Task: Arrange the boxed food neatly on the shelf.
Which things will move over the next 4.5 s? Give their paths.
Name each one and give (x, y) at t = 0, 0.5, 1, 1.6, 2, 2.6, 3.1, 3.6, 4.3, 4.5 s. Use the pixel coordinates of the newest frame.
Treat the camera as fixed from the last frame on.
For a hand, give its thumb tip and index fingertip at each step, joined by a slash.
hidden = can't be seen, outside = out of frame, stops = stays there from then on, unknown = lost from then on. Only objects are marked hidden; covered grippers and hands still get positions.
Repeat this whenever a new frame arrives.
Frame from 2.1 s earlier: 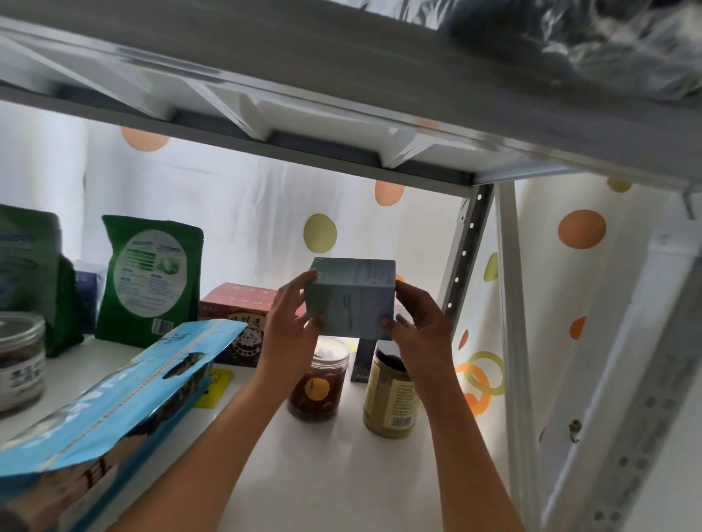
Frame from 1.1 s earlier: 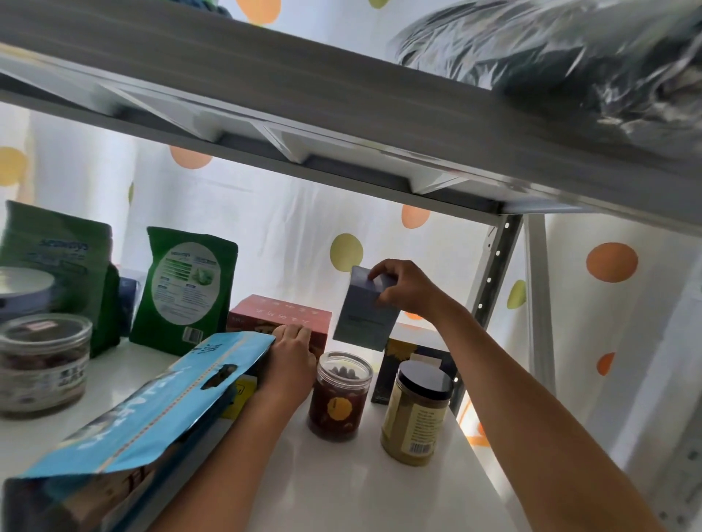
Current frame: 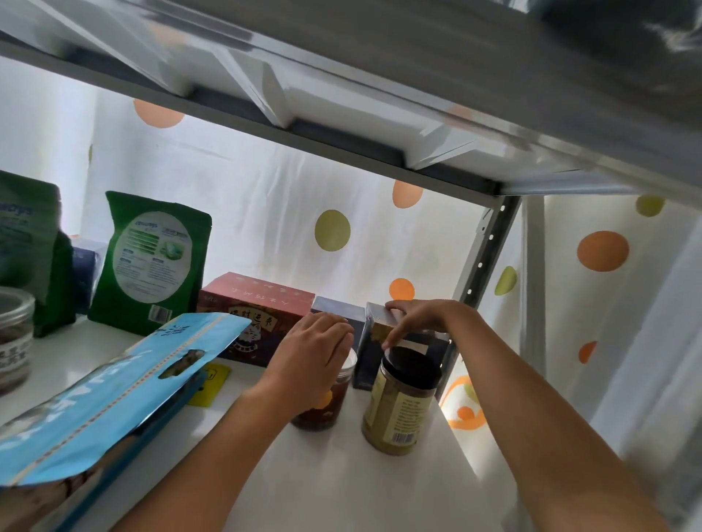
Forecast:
navy tea box with yellow flowers: (400, 340) (414, 311) (501, 302) hidden hidden hidden hidden hidden hidden hidden
left hand: (348, 336)/(351, 331) (350, 345)/(352, 343) (364, 321)/(348, 303) (207, 477)/(222, 478) outside unknown
right hand: (380, 343)/(385, 305) (394, 306)/(404, 263) (414, 264)/(430, 216) (447, 391)/(453, 329) outside unknown

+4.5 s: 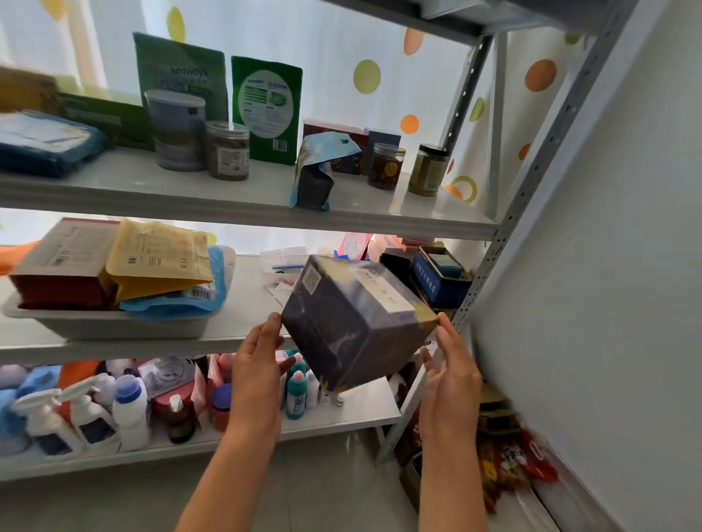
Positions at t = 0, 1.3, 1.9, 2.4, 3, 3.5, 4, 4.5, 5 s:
navy tea box with yellow flowers: (358, 320) (386, 320) (439, 202) (459, 119) (436, 98) (426, 134) (419, 152) (416, 147) (416, 147)
left hand: (272, 313)/(288, 312) (342, 317)/(330, 314) (424, 205)/(410, 196) (455, 130)/(444, 109) (429, 92)/(422, 54) (426, 114)/(421, 109) (414, 138)/(415, 141) (447, 121)/(446, 119) (378, 243)/(389, 232)
right hand: (437, 330)/(436, 311) (466, 319)/(459, 305) (531, 182)/(510, 182) (504, 106)/(523, 82) (454, 85)/(470, 69) (438, 120)/(453, 110) (442, 151)/(442, 147) (456, 133)/(454, 118) (410, 237)/(402, 233)

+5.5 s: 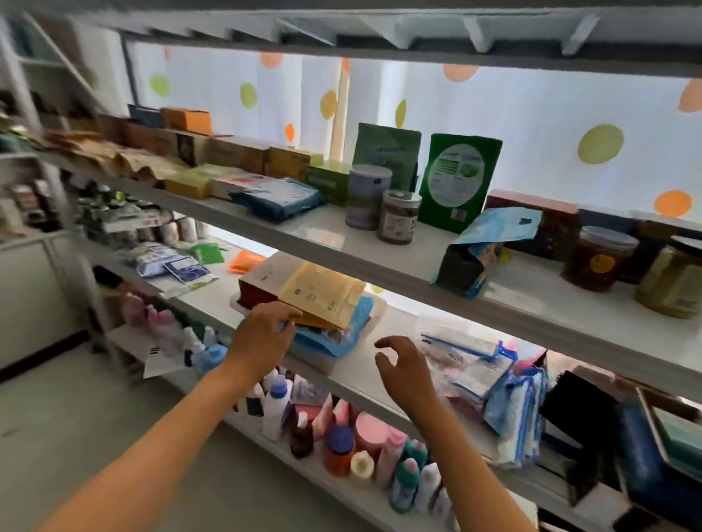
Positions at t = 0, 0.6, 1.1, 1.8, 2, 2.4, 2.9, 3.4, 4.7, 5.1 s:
white tray with red, yellow and blue food packets: (307, 302) (307, 302) (304, 314) (303, 316) (301, 315) (284, 313) (255, 392) outside (279, 521) (283, 503)
left hand: (291, 321)/(299, 313) (248, 268)/(250, 270) (262, 269)/(261, 263) (261, 273)/(268, 266) (262, 273)/(269, 266) (246, 277)/(256, 266) (233, 323)/(252, 313) (243, 473)/(271, 464) (254, 496)/(264, 482) (257, 478)/(265, 465)
right hand: (379, 358)/(374, 348) (346, 296)/(361, 313) (335, 292)/(356, 311) (332, 297)/(349, 301) (332, 300)/(350, 300) (307, 304)/(331, 301) (233, 402)/(283, 432) outside outside (296, 518)/(307, 528)

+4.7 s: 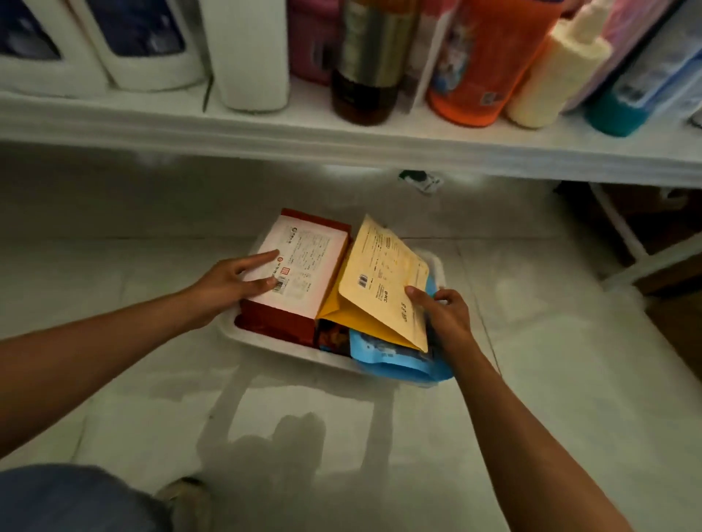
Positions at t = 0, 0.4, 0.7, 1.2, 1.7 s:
white tray with red, yellow and blue food packets: (338, 296) (318, 275) (326, 276) (320, 274) (335, 236)
left hand: (279, 280)/(280, 250) (254, 256)/(254, 231) (271, 263)/(272, 237) (260, 369)/(279, 324) (283, 327)/(301, 283)
right hand: (403, 292)/(428, 294) (378, 271)/(396, 278) (403, 286)/(411, 285) (333, 389)/(331, 352) (353, 339)/(347, 291)

